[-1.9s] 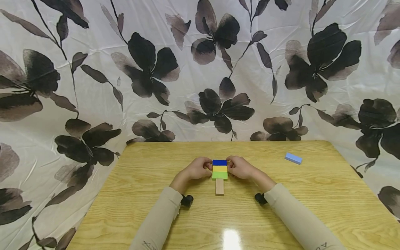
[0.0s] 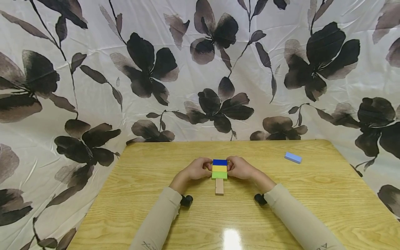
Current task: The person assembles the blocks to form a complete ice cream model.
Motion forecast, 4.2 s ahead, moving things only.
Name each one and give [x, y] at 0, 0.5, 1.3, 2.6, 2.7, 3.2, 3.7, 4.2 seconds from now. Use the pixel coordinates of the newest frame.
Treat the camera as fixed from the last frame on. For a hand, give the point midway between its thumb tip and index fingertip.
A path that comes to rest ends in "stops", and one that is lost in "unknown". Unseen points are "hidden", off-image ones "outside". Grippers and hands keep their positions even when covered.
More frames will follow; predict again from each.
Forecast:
left hand: [206, 166] [206, 166] [205, 166] [212, 173] stops
right hand: [220, 166] [220, 166] [221, 165] [250, 167] [253, 166] [268, 160] [284, 155] [293, 156]

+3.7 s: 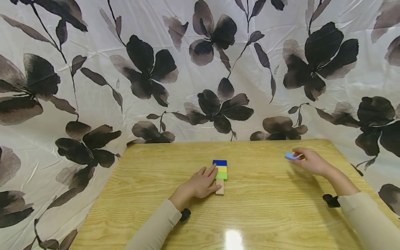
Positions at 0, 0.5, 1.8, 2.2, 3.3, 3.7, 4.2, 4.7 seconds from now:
light blue block: [292, 157] [292, 157] [294, 158] [294, 158] [293, 159] [293, 159] [293, 159] [283, 157]
right hand: [284, 155] [293, 156] [293, 160] [293, 160] [291, 161] [291, 161] [291, 162] [281, 161]

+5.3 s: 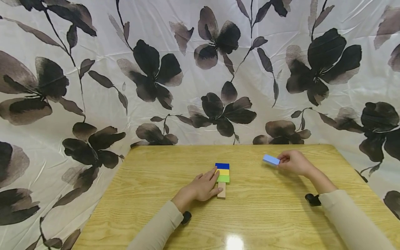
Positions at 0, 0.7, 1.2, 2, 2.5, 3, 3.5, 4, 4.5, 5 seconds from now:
light blue block: [271, 160] [262, 159] [253, 160] [239, 160] [234, 159] [231, 160] [228, 160] [224, 160] stops
right hand: [269, 163] [260, 164] [252, 164] [238, 163] [233, 162] [230, 162] [227, 162] [223, 161] stops

